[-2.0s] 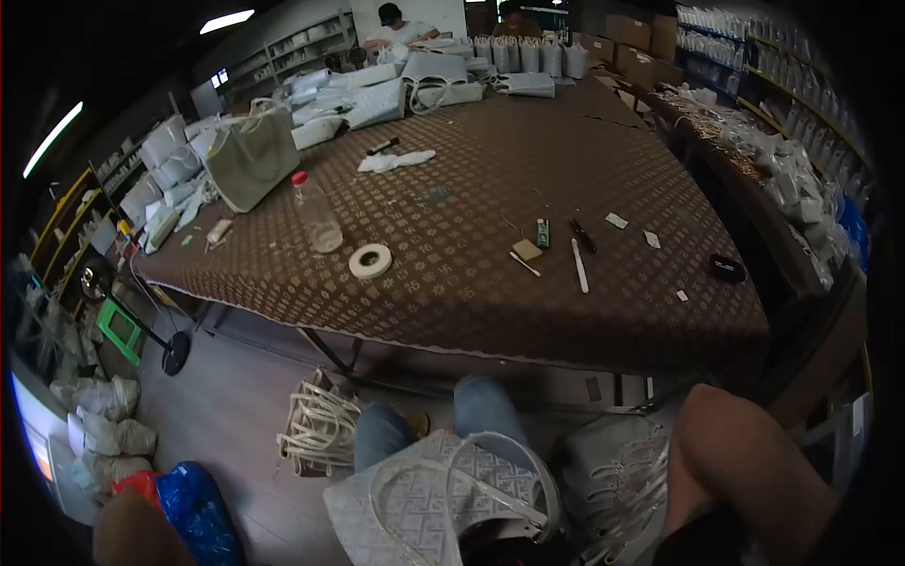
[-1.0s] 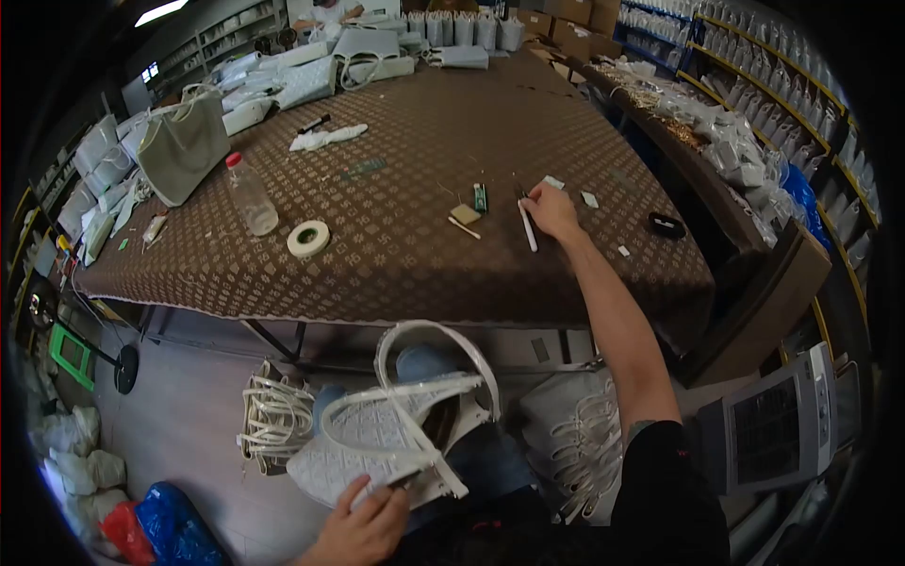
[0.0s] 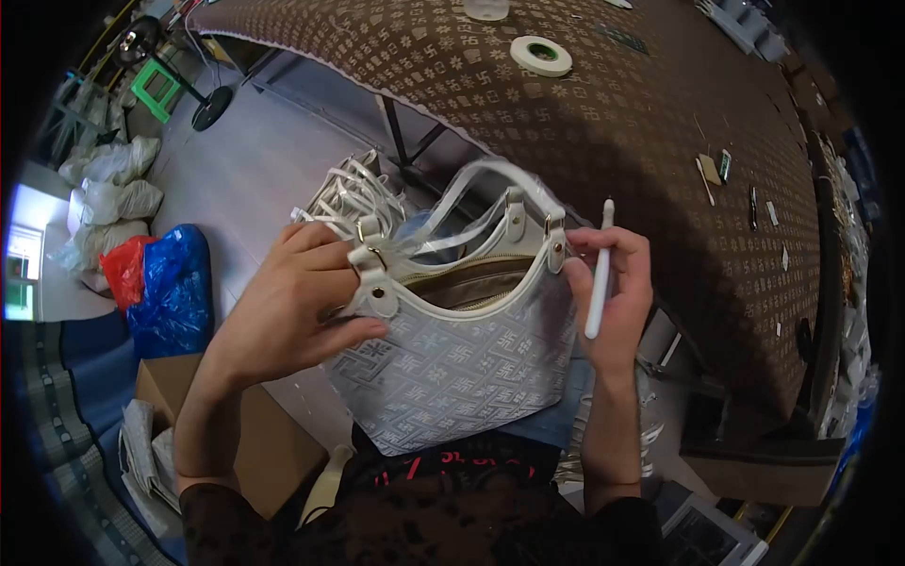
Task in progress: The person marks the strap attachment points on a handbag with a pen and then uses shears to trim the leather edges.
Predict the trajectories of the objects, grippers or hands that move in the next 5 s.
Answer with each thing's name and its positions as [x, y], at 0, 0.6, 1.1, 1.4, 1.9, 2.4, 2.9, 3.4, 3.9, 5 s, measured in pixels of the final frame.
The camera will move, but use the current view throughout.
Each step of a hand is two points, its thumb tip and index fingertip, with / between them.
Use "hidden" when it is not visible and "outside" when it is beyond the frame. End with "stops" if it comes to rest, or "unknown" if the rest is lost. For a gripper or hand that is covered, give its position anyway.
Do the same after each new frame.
white patterned handbag: [452, 347] [429, 367] [415, 363] [419, 355] [426, 358] [428, 361] [432, 361] [432, 364] [435, 366] [446, 354]
white marking pen: [600, 273] [579, 335] [490, 256] [500, 241] [509, 241] [514, 243] [515, 281] [514, 246] [511, 235] [556, 249]
left hand: [381, 320]/[357, 289] [412, 328]/[394, 329] [428, 310]/[402, 321] [434, 304]/[408, 312] [436, 310]/[409, 315] [445, 314]/[409, 317] [447, 310]/[415, 313] [444, 312]/[404, 314] [438, 316]/[405, 319] [451, 309]/[428, 318]
right hand: [569, 261]/[600, 238] [626, 324]/[600, 246] [435, 264]/[450, 252] [437, 253]/[456, 245] [442, 251]/[455, 251] [438, 263]/[453, 255] [416, 281]/[439, 274] [423, 270]/[440, 267] [426, 266]/[443, 268] [491, 252]/[500, 252]

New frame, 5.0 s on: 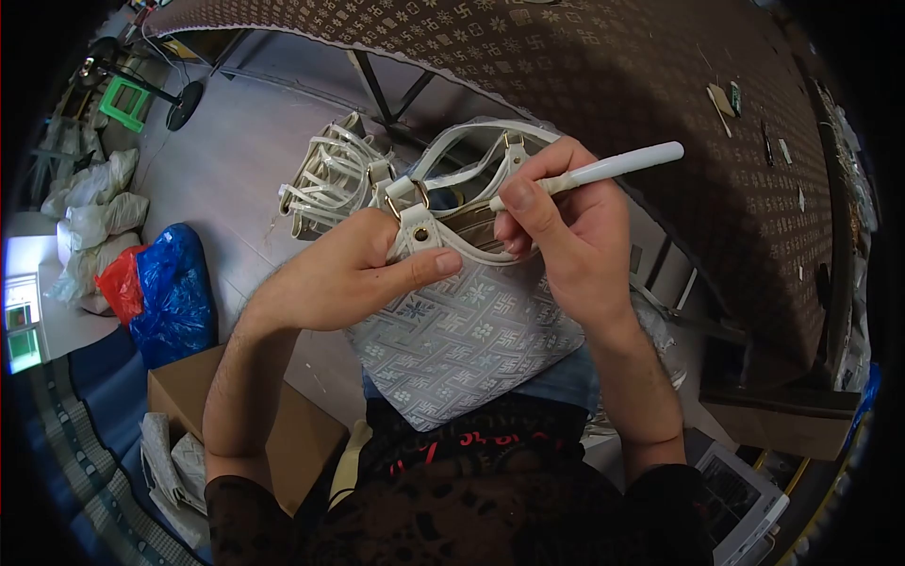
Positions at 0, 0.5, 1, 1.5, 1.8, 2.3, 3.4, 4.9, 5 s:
white patterned handbag: [460, 318] [460, 332] [522, 331] [536, 359] [522, 349] [517, 331] [520, 338] [505, 333] [503, 337]
white marking pen: [587, 175] [540, 259] [658, 281] [741, 331] [713, 267] [664, 298] [705, 224] [675, 206] [669, 269]
left hand: [460, 263]/[432, 277] [448, 271]/[411, 280] [335, 230]/[322, 227] [623, 323]/[585, 297] [610, 294]/[585, 287] [600, 276]/[556, 280] [591, 287]/[554, 284] [576, 276]/[542, 278] [570, 273]/[536, 280]
right hand: [503, 185]/[513, 187] [439, 228]/[464, 215] [628, 234]/[617, 221] [716, 298]/[719, 238] [646, 259]/[646, 246] [606, 235]/[625, 235] [620, 228]/[630, 234] [595, 216]/[602, 218] [579, 230]/[598, 227]

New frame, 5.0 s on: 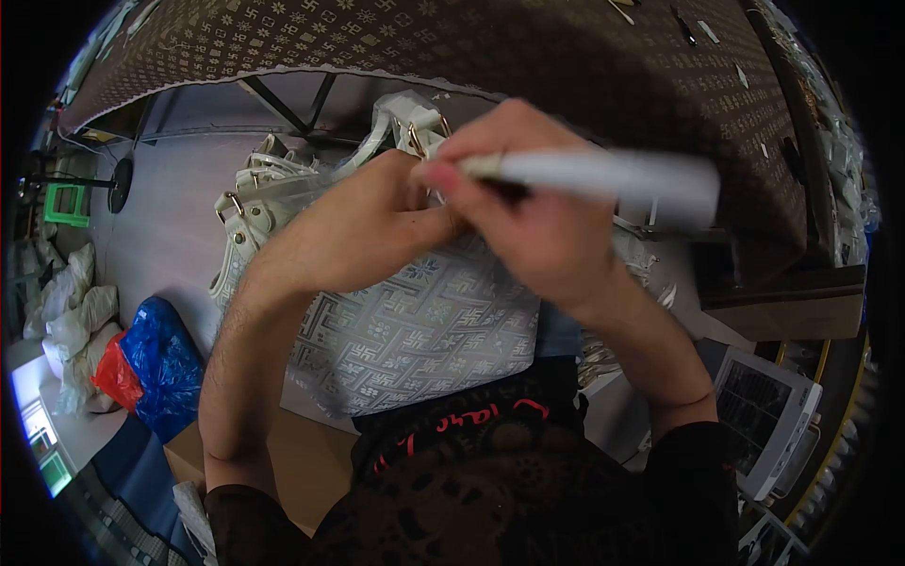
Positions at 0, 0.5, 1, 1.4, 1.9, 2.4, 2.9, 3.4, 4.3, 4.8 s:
white patterned handbag: [417, 308] [419, 301] [416, 308] [418, 305] [416, 301] [416, 308] [456, 288] [405, 291] [364, 250] [361, 270]
white marking pen: [566, 170] [572, 97] [550, 227] [573, 101] [609, 101] [571, 187] [621, 195] [620, 215] [376, 387] [423, 238]
left hand: [467, 217]/[438, 237] [485, 220]/[455, 236] [473, 224]/[433, 236] [491, 226]/[445, 243] [483, 226]/[438, 244] [487, 205]/[465, 203] [454, 179]/[490, 169] [32, 316]/[106, 185] [310, 360]/[297, 329] [305, 345]/[304, 337]
right hand: [431, 165]/[456, 154] [472, 127]/[482, 135] [442, 165]/[465, 158] [480, 130]/[486, 136] [515, 114]/[505, 123] [490, 162]/[488, 120] [577, 160]/[567, 123] [500, 219]/[531, 144] [364, 384]/[341, 381] [378, 264]/[375, 251]

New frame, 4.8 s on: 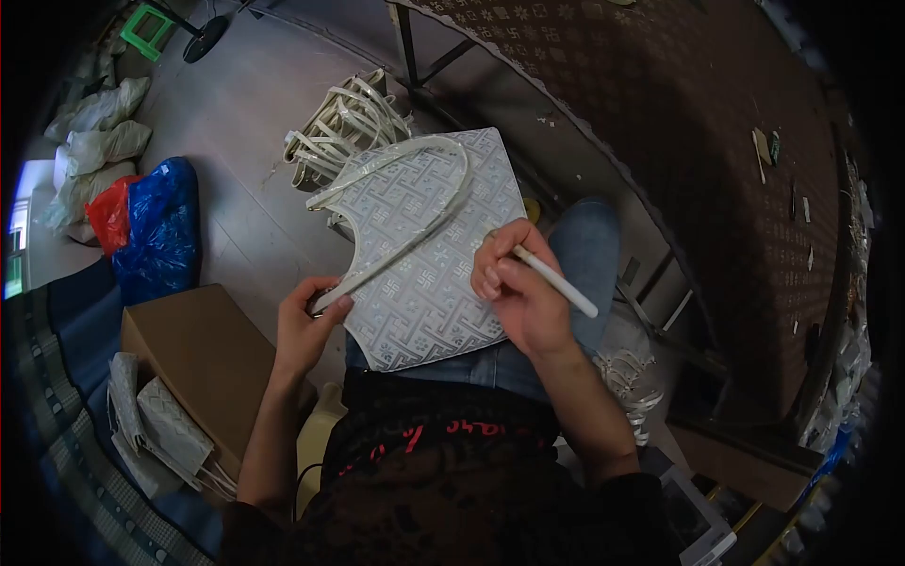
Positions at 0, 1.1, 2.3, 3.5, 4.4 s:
white patterned handbag: [421, 248] [423, 243] [450, 220] stops
white marking pen: [544, 273] [555, 269] [548, 282] [544, 271] [519, 317]
left hand: [343, 295]/[343, 285] [338, 320]/[353, 325] [466, 290]/[488, 272] [455, 278]/[482, 267] [458, 291]/[445, 269]
right hand: [490, 272]/[493, 259] [541, 290]/[537, 264] [500, 287]/[503, 263] [491, 279]/[492, 257] [466, 290]/[483, 284]

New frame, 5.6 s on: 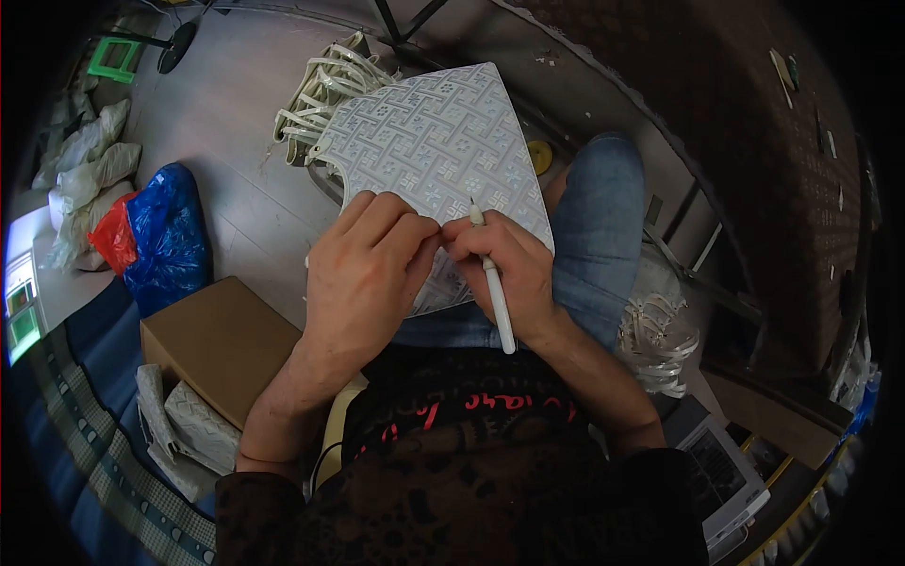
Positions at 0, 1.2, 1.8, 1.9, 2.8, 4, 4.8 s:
white patterned handbag: [431, 170] [412, 172] [431, 372] [434, 356] [443, 360] [525, 299] [531, 268]
white marking pen: [492, 280] [491, 263] [733, 188] [714, 139] [683, 267] [770, 195] [745, 227]
left hand: [423, 241]/[426, 230] [324, 195]/[335, 186] [444, 261]/[420, 235] [455, 226]/[413, 230] [495, 224]/[379, 242] [373, 166]/[354, 207] [365, 88]/[344, 73]
right hand: [456, 253]/[460, 246] [458, 237]/[454, 224] [543, 189]/[562, 139] [530, 134]/[549, 107] [438, 117]/[502, 103] [746, 97]/[706, 75] [685, 163]/[681, 176]

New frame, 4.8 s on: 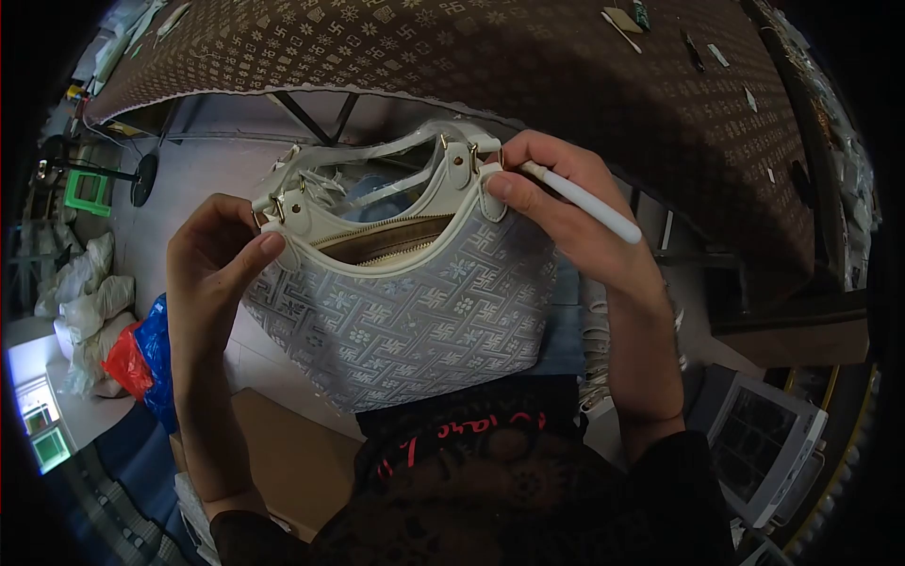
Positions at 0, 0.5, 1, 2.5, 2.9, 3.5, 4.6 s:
white patterned handbag: [403, 304] [433, 302] [430, 309] [440, 308] [441, 306] [440, 309] [453, 310]
white marking pen: [577, 197] [624, 240] [587, 169] [588, 152] [587, 149] [597, 168] [557, 263]
left hand: [273, 232]/[263, 224] [514, 239]/[477, 228] [500, 245]/[447, 254] [487, 245]/[452, 254] [488, 246]/[429, 253] [488, 240]/[432, 254] [458, 193]/[477, 138]
right hand: [490, 181]/[502, 191] [551, 173]/[537, 131] [491, 188]/[501, 176] [504, 171]/[514, 172] [508, 166]/[520, 172] [486, 184]/[508, 180] [468, 236]/[469, 197]

